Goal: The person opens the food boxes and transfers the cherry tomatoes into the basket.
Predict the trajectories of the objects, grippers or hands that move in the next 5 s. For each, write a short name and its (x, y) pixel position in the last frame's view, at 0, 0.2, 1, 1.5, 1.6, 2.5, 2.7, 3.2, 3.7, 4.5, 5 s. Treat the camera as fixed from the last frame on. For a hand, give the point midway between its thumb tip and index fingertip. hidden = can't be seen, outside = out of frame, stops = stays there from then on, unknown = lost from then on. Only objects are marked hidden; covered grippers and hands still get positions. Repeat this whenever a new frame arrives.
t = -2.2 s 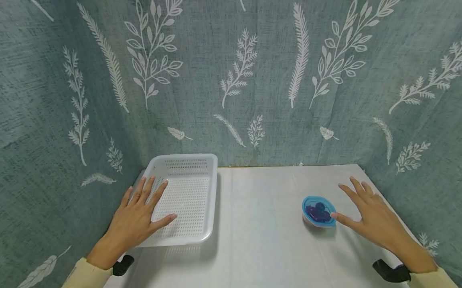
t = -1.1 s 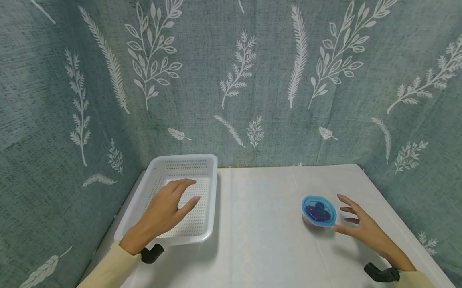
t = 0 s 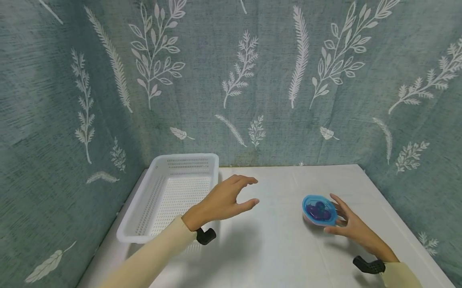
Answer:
left hand: (251, 191) (259, 193) (294, 208) (299, 209) (298, 209) (305, 207) (307, 207) (306, 207) (308, 209) (308, 212) (308, 212)
right hand: (321, 208) (320, 209) (317, 209) (318, 209) (318, 209) (316, 210) (315, 210) (316, 211) (324, 221) stops

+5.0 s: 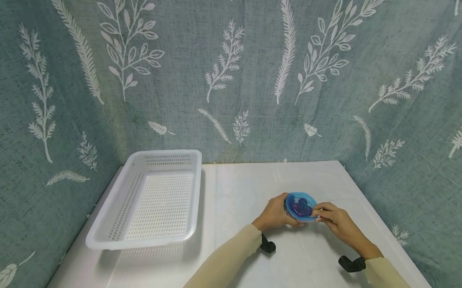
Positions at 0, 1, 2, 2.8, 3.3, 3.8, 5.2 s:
blue plastic lid: (301, 206) (303, 204) (304, 205) (304, 205) (304, 205) (307, 197) (307, 174)
right hand: (308, 216) (313, 209) (316, 210) (311, 218) (310, 216) (312, 209) (311, 185)

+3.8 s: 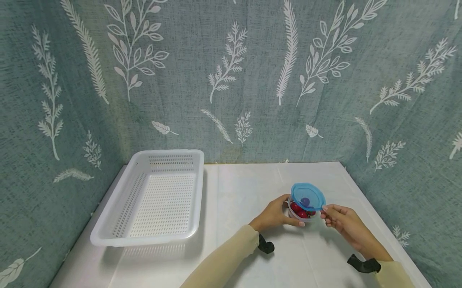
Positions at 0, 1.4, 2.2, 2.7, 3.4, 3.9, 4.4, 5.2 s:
blue plastic lid: (308, 197) (309, 174) (313, 184) (314, 188) stops
right hand: (314, 209) (312, 185) (315, 193) (316, 199) (316, 201) (307, 208) (302, 207) (299, 206)

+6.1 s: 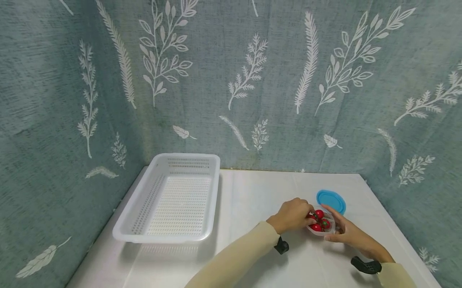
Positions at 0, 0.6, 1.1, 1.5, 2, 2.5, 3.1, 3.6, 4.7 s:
red cherry tomato: (311, 218) (313, 217) (312, 217) (308, 212) (298, 202) (267, 191) (219, 183) (196, 186) (179, 198)
left hand: (308, 218) (303, 220) (303, 220) (304, 213) (293, 205) (262, 194) (216, 186) (192, 189) (174, 200)

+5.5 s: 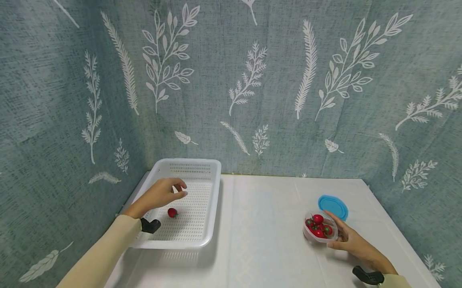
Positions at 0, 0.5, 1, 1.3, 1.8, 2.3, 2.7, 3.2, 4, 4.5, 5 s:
left hand: (182, 191) (212, 183) (242, 184) (262, 190) (290, 203) (309, 216) (313, 225) (311, 231) (310, 232) (312, 230) (311, 220)

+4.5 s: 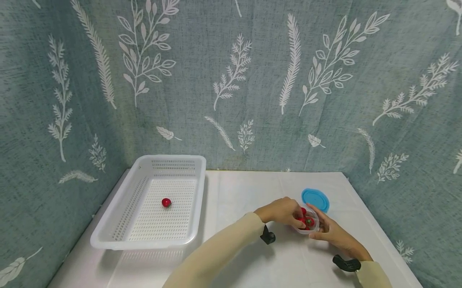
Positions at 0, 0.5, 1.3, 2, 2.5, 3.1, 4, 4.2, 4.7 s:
red cherry tomato: (302, 220) (301, 212) (285, 200) (245, 193) (217, 195) (180, 197) (141, 229) stops
left hand: (296, 224) (295, 214) (280, 202) (245, 193) (216, 193) (182, 196) (164, 196) (166, 192) (187, 179)

